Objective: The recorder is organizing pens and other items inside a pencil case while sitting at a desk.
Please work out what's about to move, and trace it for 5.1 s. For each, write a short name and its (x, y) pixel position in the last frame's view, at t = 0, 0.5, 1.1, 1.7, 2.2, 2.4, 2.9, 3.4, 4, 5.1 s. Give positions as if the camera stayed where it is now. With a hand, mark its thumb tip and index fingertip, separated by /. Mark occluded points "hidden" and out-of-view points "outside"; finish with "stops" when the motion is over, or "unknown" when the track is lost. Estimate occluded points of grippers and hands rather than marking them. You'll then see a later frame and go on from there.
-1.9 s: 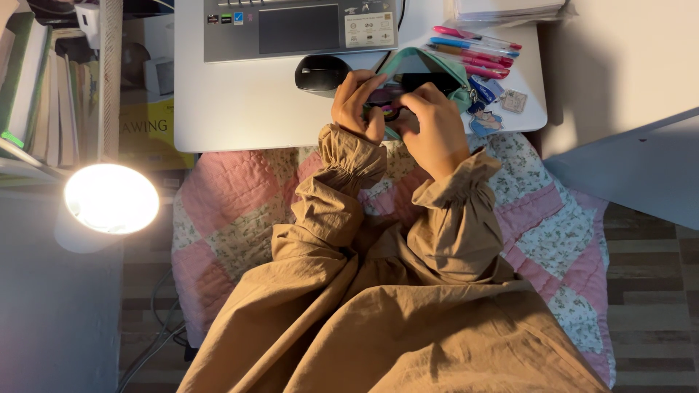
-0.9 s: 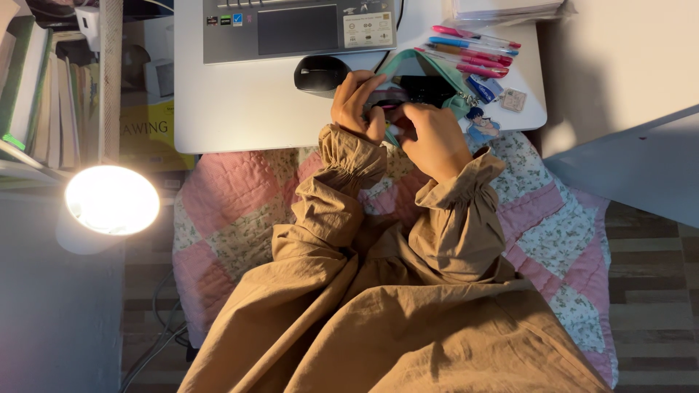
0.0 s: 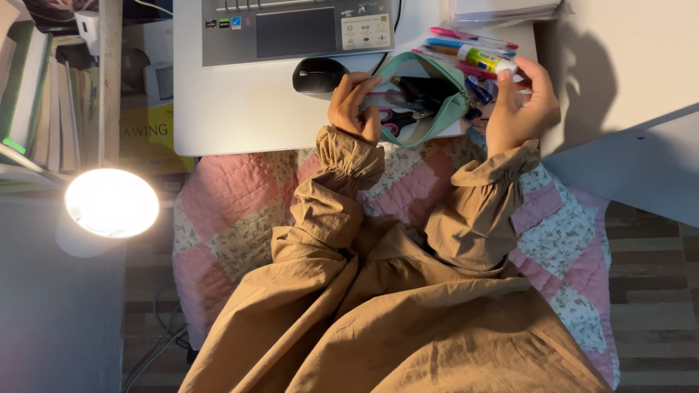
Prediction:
yellow and white glue stick: (486, 60) (480, 61) (475, 69) stops
black correction tape dispenser: (426, 90) (426, 90) (414, 89) (453, 81) (412, 106) (406, 124) hidden hidden hidden (410, 132)
right hand: (506, 70)/(519, 60) (485, 78)/(501, 60) (420, 105)/(426, 74) (478, 86)/(446, 53) (419, 108)/(410, 90) (400, 125)/(389, 113) (412, 114)/(398, 93) (413, 112)/(403, 94) (404, 119)/(397, 110) (489, 102)/(502, 84)

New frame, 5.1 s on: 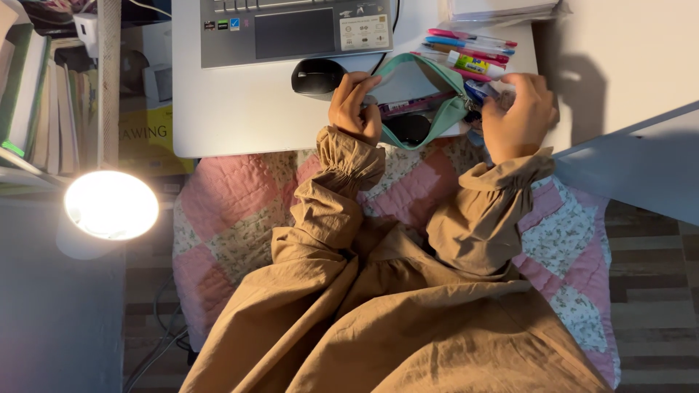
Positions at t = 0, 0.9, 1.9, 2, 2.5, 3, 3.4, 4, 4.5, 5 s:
yellow and white glue stick: (475, 66) (475, 66) (435, 76) (410, 85) stops
small blue stapler: (481, 93) (404, 95) (411, 100) (411, 100) (411, 100) (411, 100) (411, 100) (411, 100) hidden hidden
red and clear pen: (463, 72) hidden hidden hidden hidden (457, 69) (463, 76) (447, 93) (410, 99) (416, 99)
right hand: (490, 98)/(503, 80) (414, 94)/(419, 88) (449, 87)/(454, 71) (431, 93)/(430, 75) (466, 88)/(454, 61) (484, 87)/(485, 69) (474, 92)/(483, 83) (476, 89)/(476, 85) (426, 96)/(430, 91) (494, 85)/(496, 74)

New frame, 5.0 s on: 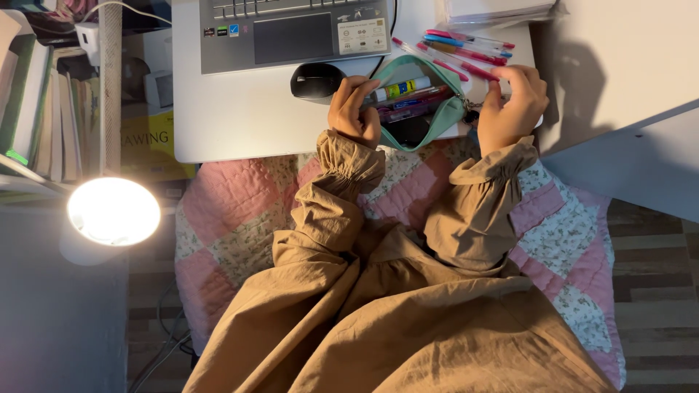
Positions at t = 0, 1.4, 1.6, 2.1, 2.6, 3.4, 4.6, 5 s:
pink and clear pen: (459, 63) (410, 99) hidden hidden hidden hidden hidden hidden
pink and clear pen: (431, 60) (431, 60) (452, 73) (470, 55) (409, 104) stops
bright pink pen: (467, 53) (467, 53) (467, 53) (467, 53) (467, 53) (460, 67) (431, 106) (419, 114)
right hand: (491, 83)/(492, 73) (482, 97)/(488, 83) (476, 94)/(476, 83) (513, 73)/(508, 70) (434, 90)/(437, 90) (483, 89)/(488, 70) (465, 91)/(462, 89) (439, 108)/(437, 103)

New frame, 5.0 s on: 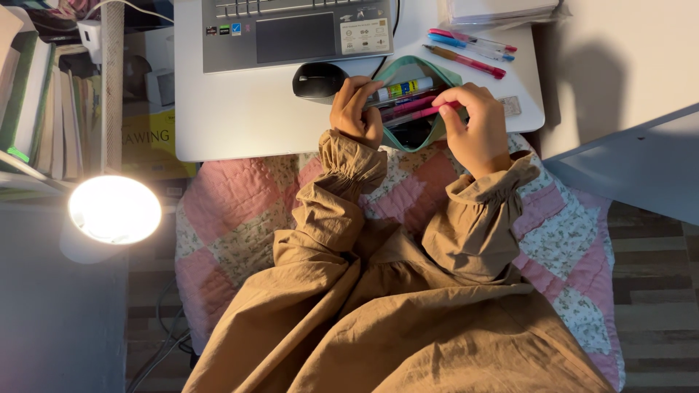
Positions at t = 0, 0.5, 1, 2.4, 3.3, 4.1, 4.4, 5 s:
red pen with orange grip: (464, 61) (464, 61) (464, 61) (458, 71) (409, 113) (412, 113) hidden hidden
right hand: (442, 106)/(441, 102) (429, 105)/(438, 92) (438, 124)/(435, 105) (503, 76)/(493, 86) (426, 106)/(428, 103) (467, 89)/(475, 86) (499, 83)/(508, 70) (482, 75)/(506, 42)

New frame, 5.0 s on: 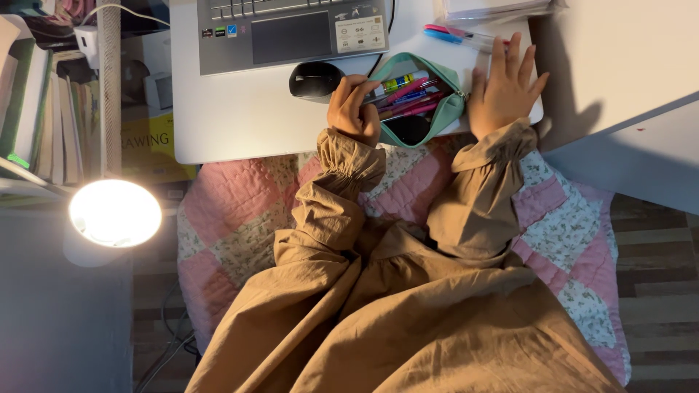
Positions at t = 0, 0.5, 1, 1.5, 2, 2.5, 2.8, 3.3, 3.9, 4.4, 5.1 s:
clear pen with blue cap: (465, 42) (457, 54) (473, 41) (469, 72) (444, 91) (411, 97) (423, 67) (462, 80) (407, 100) stops
clear pen with pink cap: (467, 35) (459, 45) (467, 43) (450, 77) (433, 95) (410, 106) (408, 104) (408, 104) hidden hidden hidden
right hand: (478, 71)/(501, 39) (484, 72)/(488, 60) (499, 66)/(504, 60) (497, 93)/(495, 90) (480, 102)/(480, 96) (447, 92)/(446, 81) (451, 93)/(452, 82) (502, 83)/(496, 83) (449, 88)/(453, 73) (439, 98)/(442, 88) (437, 97)/(433, 91)

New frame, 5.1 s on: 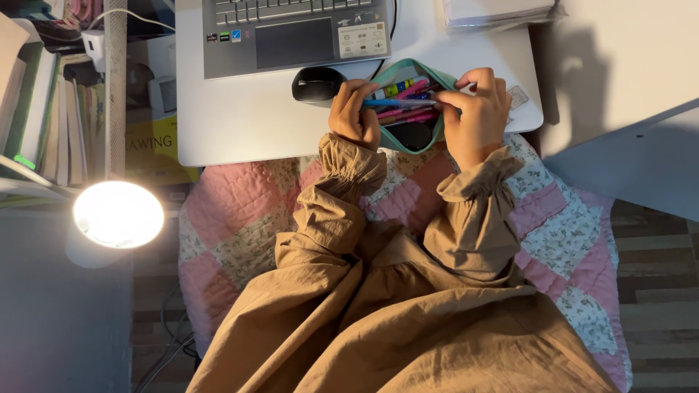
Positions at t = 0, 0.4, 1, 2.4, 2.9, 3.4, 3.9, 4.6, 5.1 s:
mint green pencil case: (415, 105) (414, 102) (412, 100) (422, 91) (428, 99) (431, 104) (421, 95) stops
clear pen with blue cap: (411, 103) (410, 91) (429, 93) (429, 93) (429, 93) (429, 93) (429, 93) (429, 93) hidden
left hand: (364, 113)/(375, 86) (363, 113)/(372, 85) (366, 112)/(374, 87) (399, 110)/(381, 110) (411, 120)/(390, 90) (416, 99)/(396, 104) (421, 130)/(378, 88) (414, 118)/(415, 111) (397, 93)/(365, 59)
right hand: (441, 101)/(438, 96) (447, 95)/(443, 85) (456, 105)/(442, 76) (468, 112)/(477, 89) (472, 88)/(474, 85) (437, 114)/(462, 81) (457, 88)/(478, 69) (413, 119)/(453, 69) (447, 116)/(427, 92)

